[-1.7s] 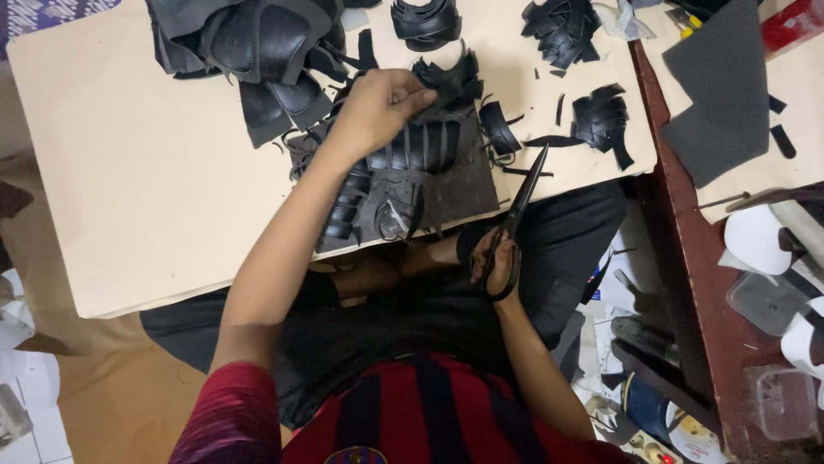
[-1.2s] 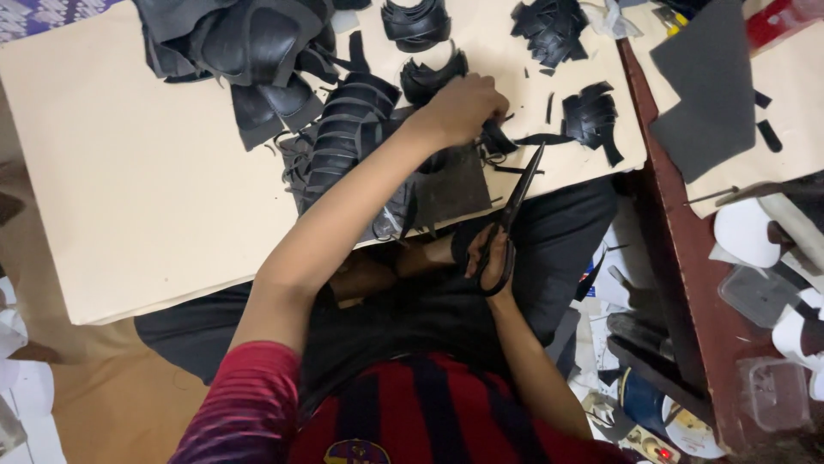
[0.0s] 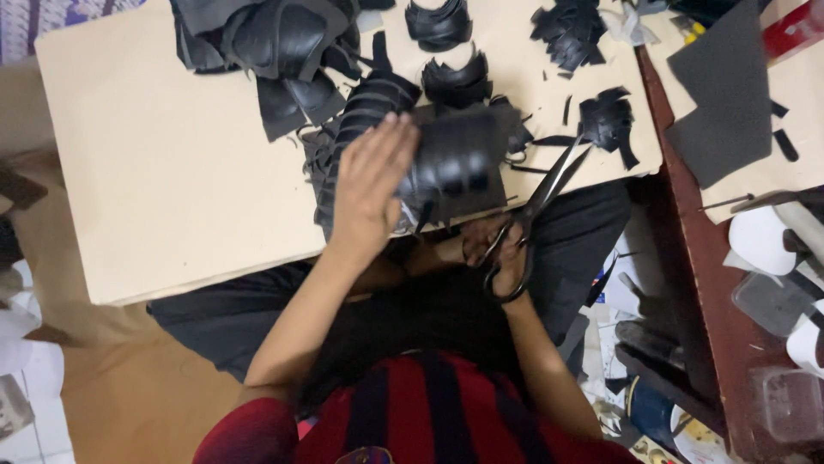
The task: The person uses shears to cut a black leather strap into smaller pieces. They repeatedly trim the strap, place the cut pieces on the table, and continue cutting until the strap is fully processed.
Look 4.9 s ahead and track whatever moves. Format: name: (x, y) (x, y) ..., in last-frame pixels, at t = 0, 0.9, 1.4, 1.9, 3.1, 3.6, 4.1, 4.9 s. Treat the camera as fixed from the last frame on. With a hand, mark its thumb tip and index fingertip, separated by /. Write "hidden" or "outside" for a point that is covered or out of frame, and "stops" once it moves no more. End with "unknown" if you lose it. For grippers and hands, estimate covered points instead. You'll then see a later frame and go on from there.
large black shears: (529, 213) (509, 242) (450, 261) (449, 258) (450, 263) (449, 268) (452, 273) (446, 247)
black leather sheet of stitched straps: (453, 157) (427, 156) (439, 175) (432, 182) (423, 193) (415, 195) (445, 172) (420, 174)
left hand: (398, 188)/(415, 132) (405, 207)/(397, 158) (423, 218)/(414, 164) (422, 222)/(420, 173) (428, 216)/(419, 166) (425, 211)/(414, 176) (426, 211)/(427, 164) (435, 197)/(422, 133)
right hand: (525, 234)/(514, 215) (494, 297)/(480, 270) (456, 304)/(430, 277) (466, 304)/(431, 268) (456, 285)/(428, 288) (466, 304)/(437, 306) (464, 307)/(433, 305) (460, 271)/(431, 281)

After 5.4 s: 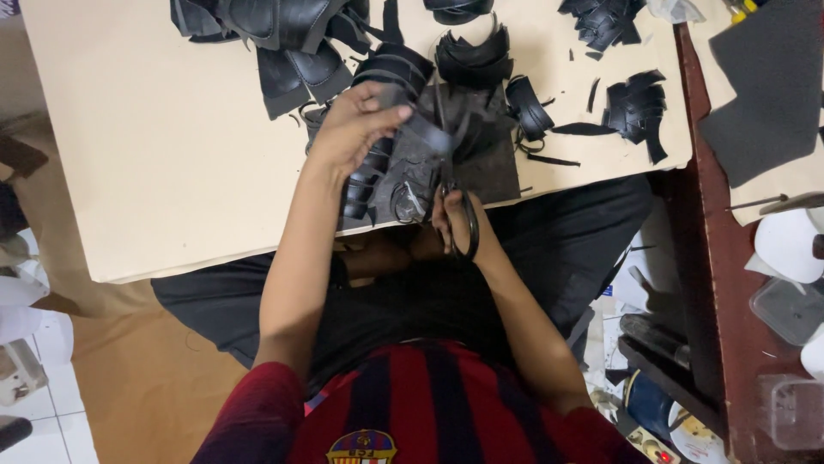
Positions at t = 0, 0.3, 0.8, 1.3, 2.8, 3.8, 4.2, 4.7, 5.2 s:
large black shears: (448, 178) (444, 176) (443, 210) (449, 238) (485, 204) (450, 252) (446, 248) (450, 252) (454, 256)
short black leather strap: (418, 126) (378, 112) (385, 160) (398, 183) (397, 136) (386, 161) (411, 175) (415, 183) (427, 196)
left hand: (407, 117)/(403, 93) (379, 112)/(386, 105) (401, 173)/(394, 174) (425, 200)/(419, 201) (400, 161)/(399, 146) (401, 191)/(379, 144) (422, 207)/(404, 161) (425, 212)/(408, 162) (434, 213)/(418, 162)
right hand: (448, 196)/(437, 220) (434, 195)/(426, 206) (455, 250)/(428, 243) (475, 294)/(437, 265) (463, 237)/(464, 228) (460, 303)/(428, 267) (471, 303)/(427, 269) (471, 311)/(441, 301) (466, 295)/(433, 284)

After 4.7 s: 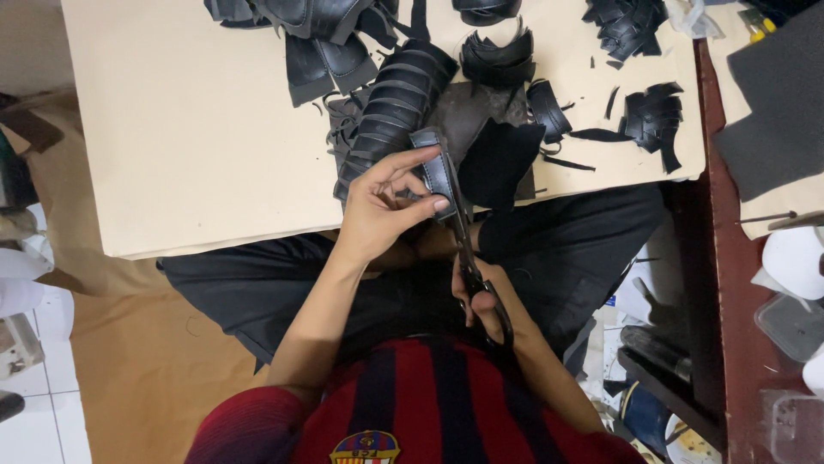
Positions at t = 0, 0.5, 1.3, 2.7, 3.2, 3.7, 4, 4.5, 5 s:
large black shears: (466, 245) (470, 249) (466, 243) (465, 237) (485, 183) (517, 146) (435, 181) (452, 164) (450, 162)
short black leather strap: (438, 174) (450, 187) (419, 168) (445, 189) (422, 163) (406, 165) (464, 65) (527, 50) (532, 40)
left hand: (445, 203)/(433, 154) (455, 205)/(443, 153) (408, 179)/(419, 134) (443, 186)/(446, 198) (426, 165)/(424, 176) (418, 180)/(409, 170) (459, 91)/(449, 83) (512, 81)/(507, 61) (496, 84)/(496, 65)
right hand: (485, 302)/(453, 294) (481, 287)/(446, 277) (457, 289)/(451, 283) (472, 295)/(449, 272) (470, 211)/(469, 218) (457, 186)/(477, 179) (425, 202)/(428, 209) (433, 157)/(436, 182) (428, 159)/(428, 183)

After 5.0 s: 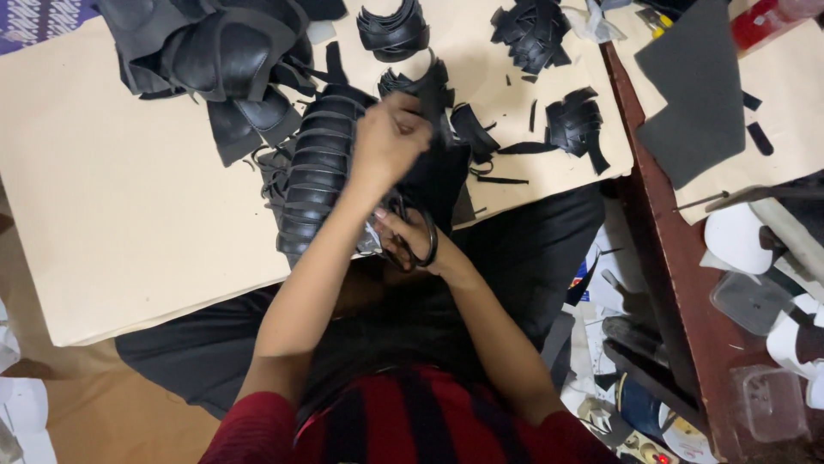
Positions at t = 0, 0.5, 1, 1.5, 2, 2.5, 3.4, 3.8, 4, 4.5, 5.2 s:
large black shears: (399, 210) (408, 209) (404, 213) (379, 231) (479, 208) (487, 213) (415, 311) (413, 318) (414, 319) (418, 318) (421, 314)
black leather sheet of stitched straps: (438, 180) (438, 180) (450, 198) (414, 156) (374, 275) (392, 226) (386, 247) (384, 251) (384, 252) (387, 250) (385, 260)
short black leather strap: (431, 113) (480, 133) (455, 200) stops
left hand: (428, 132)/(426, 113) (470, 117)/(461, 99) (478, 148)/(459, 137) (431, 175)/(424, 175) (376, 244)/(384, 214) (371, 237)/(359, 203) (382, 276)/(372, 224) (382, 275)/(372, 225) (382, 277)/(373, 226) (387, 280)/(377, 229) (390, 289)/(374, 227)
right hand: (376, 213)/(382, 234) (382, 216)/(391, 237) (381, 220)/(385, 229) (378, 255)/(376, 244) (466, 260)/(455, 232) (430, 236)/(437, 222) (432, 374)/(404, 338) (430, 392)/(411, 348) (431, 392)/(415, 355) (440, 388)/(414, 354) (444, 379)/(419, 352)

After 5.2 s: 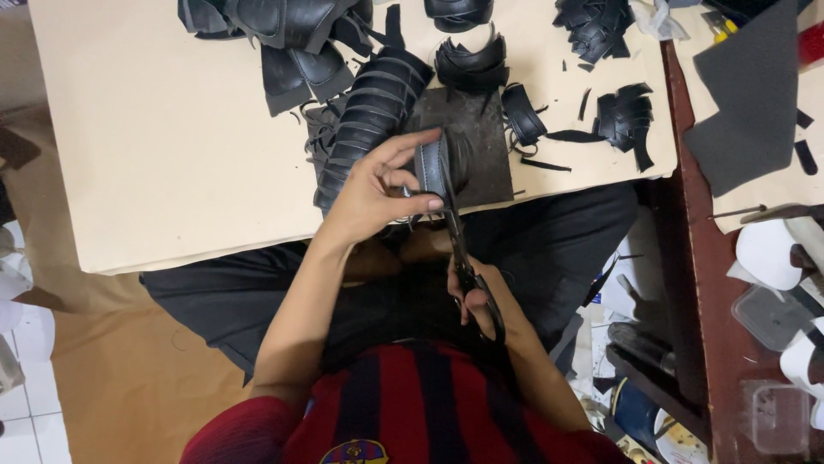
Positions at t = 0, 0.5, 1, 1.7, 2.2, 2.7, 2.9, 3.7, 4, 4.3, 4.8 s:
large black shears: (457, 241) (455, 243) (457, 244) (457, 239) (452, 203) (469, 198) (460, 220) (449, 228) stops
black leather sheet of stitched straps: (447, 160) (440, 168) (439, 167) (437, 166) (446, 144) (461, 115) stops
short black leather strap: (434, 170) (433, 179) (437, 184) (444, 189) (442, 163) (402, 129) (413, 151) (414, 183) stops
left hand: (439, 201)/(433, 137) (430, 194)/(428, 145) (433, 170)/(426, 145) (442, 182)/(439, 153) (439, 151)/(430, 113) (397, 128)/(404, 114) (403, 156)/(422, 123) (425, 201)/(428, 201) (426, 201)/(430, 201) stops
right hand: (476, 299)/(447, 282) (476, 290)/(436, 266) (477, 288)/(438, 280) (477, 277)/(434, 270) (448, 218)/(438, 238) (471, 228)/(447, 217) (472, 264)/(441, 238) (469, 276)/(435, 250) (477, 278)/(433, 252) (475, 280)/(435, 251) (467, 282)/(446, 266)

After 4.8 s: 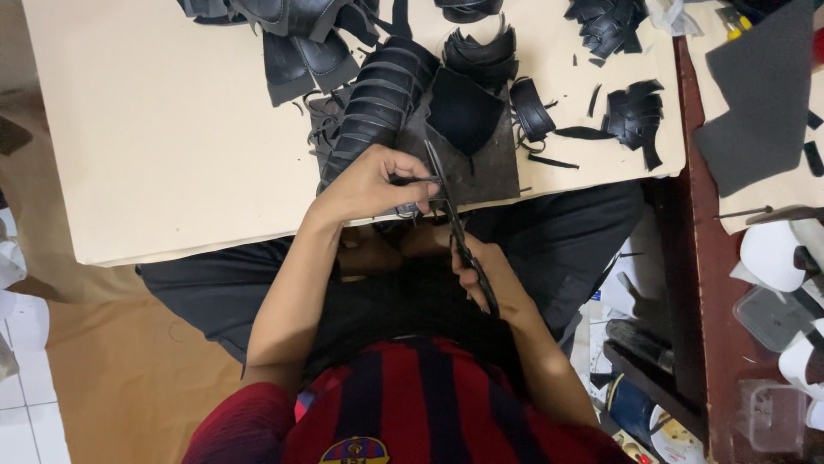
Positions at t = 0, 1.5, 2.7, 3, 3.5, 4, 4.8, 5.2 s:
large black shears: (456, 228) (506, 162) (453, 240) (453, 239) (451, 241) (460, 243) (456, 230) (452, 238)
short black leather strap: (417, 182) (418, 179) (426, 168) (425, 167) (423, 170) (441, 192) (430, 175) (423, 177)
left hand: (434, 198)/(436, 201) (434, 205)/(436, 184) (433, 199)/(422, 142) (431, 197)/(422, 144) (429, 185)/(412, 130) (445, 205)/(433, 153) (435, 198)/(426, 141) (412, 176)/(426, 183)
right hand: (469, 280)/(446, 263) (442, 204)/(472, 190) (478, 299)/(430, 266) (475, 301)/(433, 266) (455, 297)/(441, 288) (448, 267)/(430, 267) (446, 286)/(440, 272) (472, 298)/(438, 258)

